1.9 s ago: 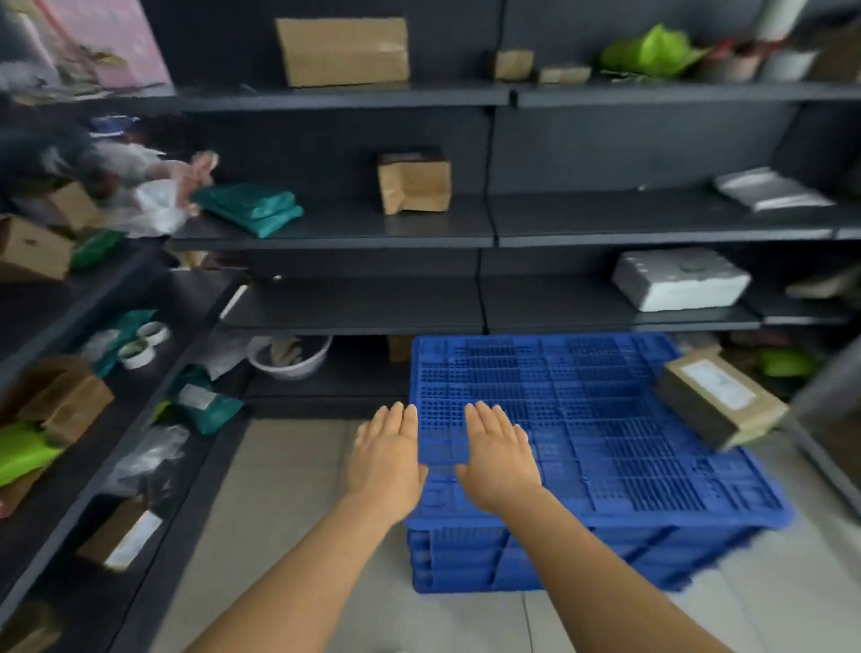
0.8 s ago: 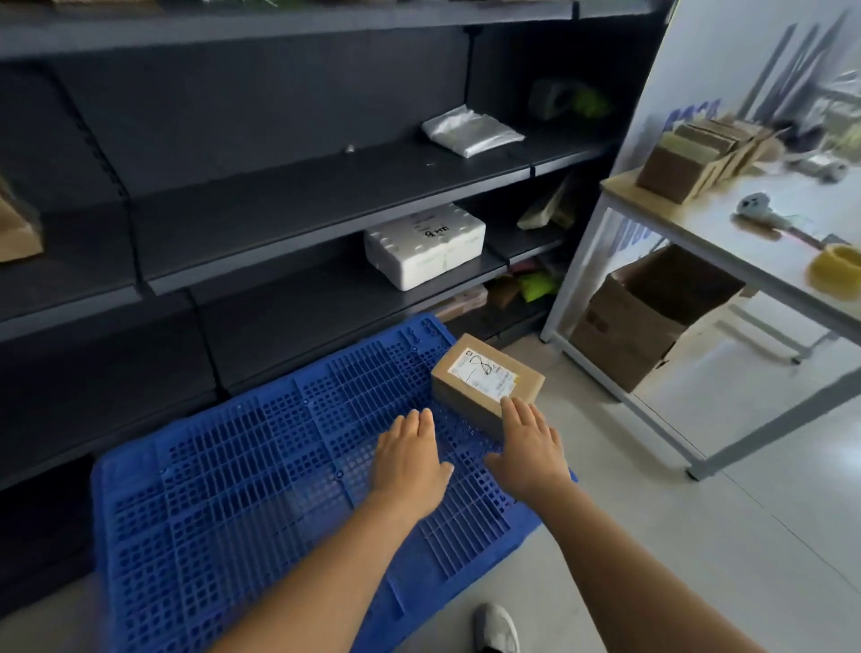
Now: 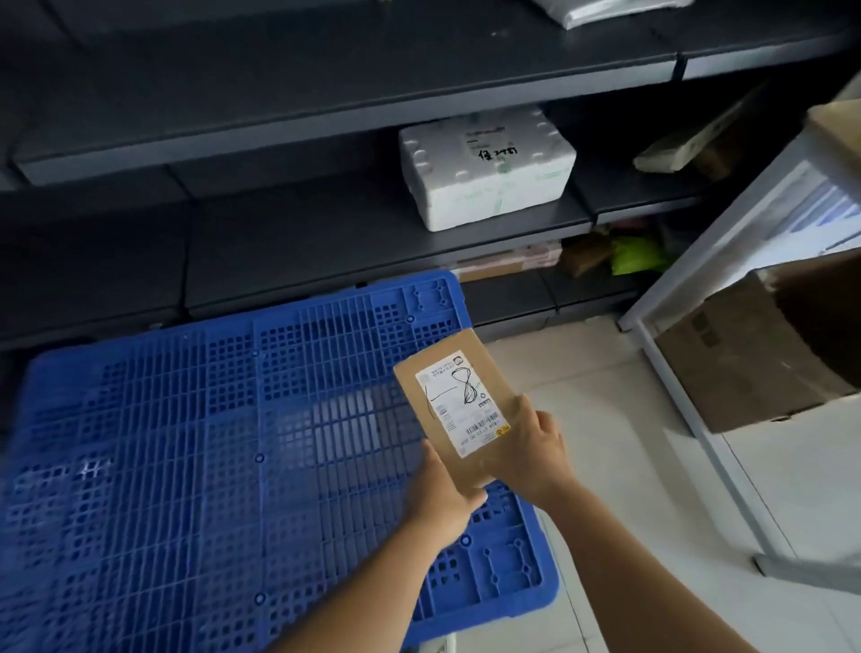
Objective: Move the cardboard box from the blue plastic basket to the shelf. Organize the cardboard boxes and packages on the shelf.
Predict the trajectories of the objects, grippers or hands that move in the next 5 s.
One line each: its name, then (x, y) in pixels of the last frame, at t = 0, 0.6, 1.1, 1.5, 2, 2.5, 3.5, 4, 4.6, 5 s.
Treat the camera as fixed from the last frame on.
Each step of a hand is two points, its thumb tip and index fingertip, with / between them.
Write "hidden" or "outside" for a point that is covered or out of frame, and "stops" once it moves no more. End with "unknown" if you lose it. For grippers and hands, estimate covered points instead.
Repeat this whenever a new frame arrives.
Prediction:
cardboard box with scribbled white label: (456, 407) (276, 498) outside hidden hidden hidden outside stops
left hand: (481, 486)/(438, 439) (280, 586)/(253, 549) outside unknown
right hand: (482, 460)/(514, 398) (307, 560)/(327, 476) outside unknown

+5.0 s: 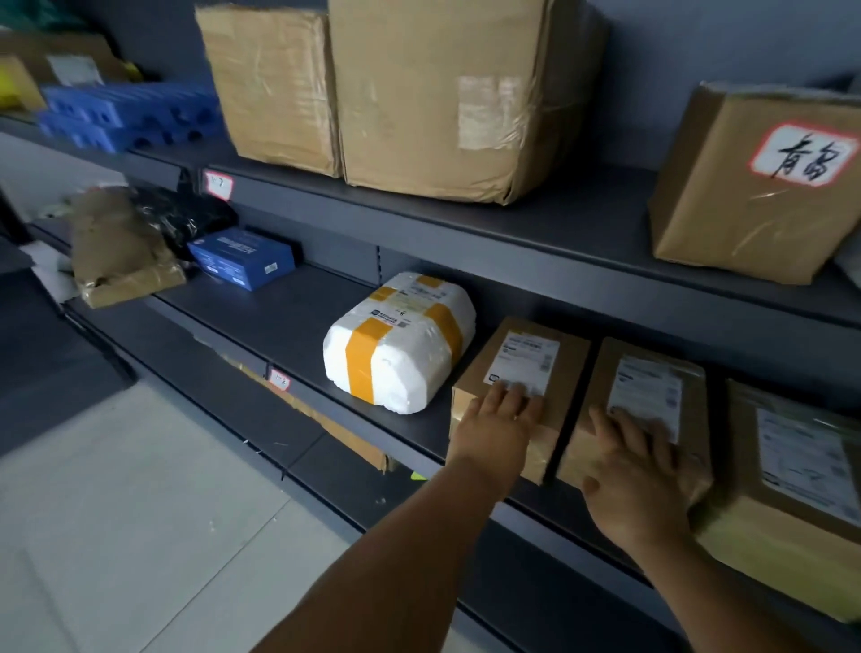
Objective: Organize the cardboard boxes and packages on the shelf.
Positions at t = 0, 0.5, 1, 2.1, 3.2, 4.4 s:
small brown box with white label: (518, 390) (460, 378) (433, 360) (432, 356) hidden (426, 356)
small brown box with white label: (643, 417) (552, 400) (516, 382) (515, 387) hidden (509, 389)
white foam package with orange tape: outside outside outside outside outside (843, 530)
left hand: (511, 440)/(538, 379) (460, 398)/(477, 348) (433, 379)/(450, 330) (447, 407)/(468, 339) outside (829, 543)/outside
right hand: (582, 472)/(597, 396) (515, 424)/(522, 363) (480, 411)/(488, 348) (488, 427)/(493, 351) outside outside

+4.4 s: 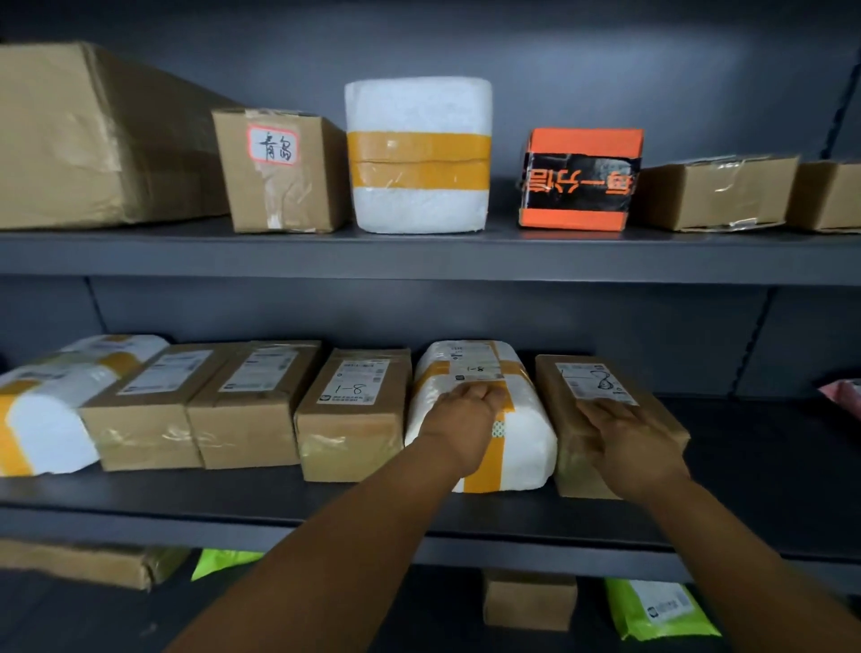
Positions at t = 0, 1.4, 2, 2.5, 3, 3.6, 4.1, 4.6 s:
cardboard box with scribbled white label: (605, 417) (586, 406) (591, 431) stops
white foam package with orange tape: (480, 415) (457, 416) (456, 537) stops
small box with red-bordered sticker: (282, 171) (282, 171) (282, 171) (282, 171) (282, 171) (226, 174) (197, 164) (202, 169)
left hand: (478, 428)/(502, 378) (472, 438)/(479, 368) (386, 409)/(373, 306) (47, 110)/outside outside (24, 101)/(99, 61) (24, 89)/(87, 68) (18, 110)/(83, 55)
right hand: (591, 435)/(577, 390) (521, 451)/(538, 374) (418, 450)/(460, 338) (105, 125)/(209, 30) (147, 100)/(183, 31) (155, 160)/(164, 122) (111, 144)/(134, 104) (148, 158)/(163, 107)

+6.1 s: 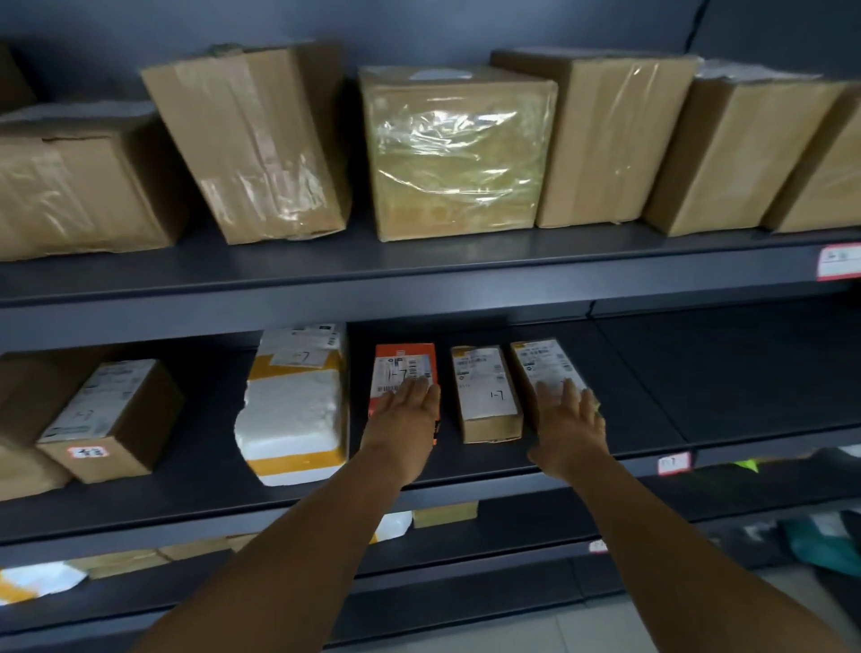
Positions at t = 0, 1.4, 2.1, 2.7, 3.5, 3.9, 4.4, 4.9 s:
orange box with black tape: (404, 384) (282, 397) (271, 399) (282, 389) stops
small cardboard box marked 1-7: (486, 393) (350, 405) (335, 406) stops
small cardboard box marked 1-7: (552, 381) (406, 385) stops
low taped cardboard box: (83, 182) (83, 182) (83, 182) (83, 182) (83, 182) (73, 152) outside outside
left hand: (423, 430)/(437, 368) (283, 445)/(305, 382) (274, 458)/(294, 388) (193, 494)/(177, 395) outside outside outside outside
right hand: (540, 447)/(545, 376) (382, 450)/(388, 388) (374, 461)/(378, 392) (239, 508)/(267, 389) outside outside outside outside

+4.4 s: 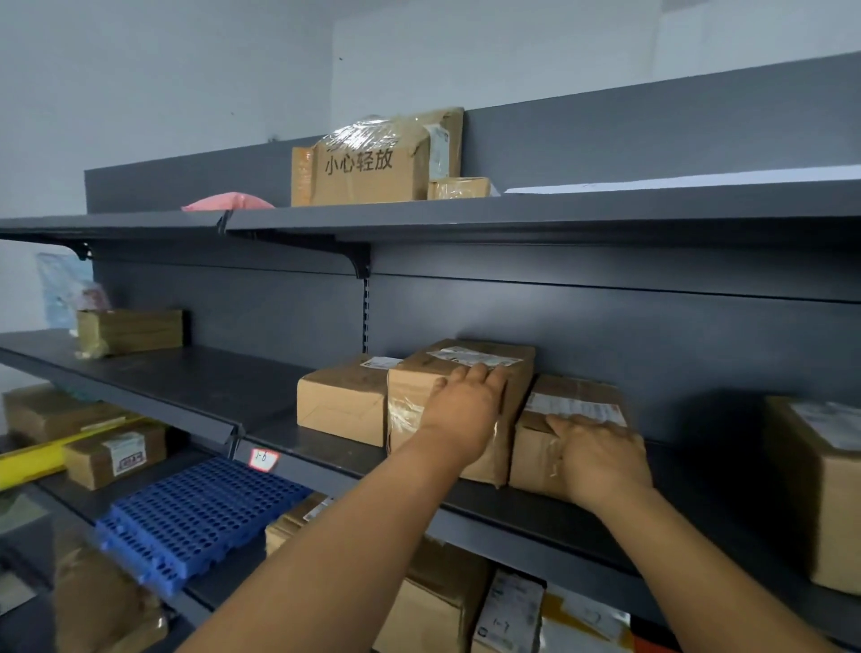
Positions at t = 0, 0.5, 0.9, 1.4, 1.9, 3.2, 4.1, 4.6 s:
large taped box with handling symbols: (457, 407) (444, 401) (449, 382) stops
low taped cardboard box: (569, 435) (545, 430) (550, 437) stops
tall narrow taped cardboard box: (821, 485) (821, 485) (821, 485) (821, 485) (821, 485) (693, 463) (747, 466) (747, 466)
box wrapped in yellowish tape: outside outside outside outside outside (803, 493) (836, 507) (836, 507)
left hand: (468, 413)/(501, 355) (471, 413)/(485, 352) (634, 480)/(635, 382) outside outside outside outside outside
right hand: (556, 463)/(545, 408) (537, 462)/(543, 393) (651, 502)/(686, 403) outside outside outside outside outside

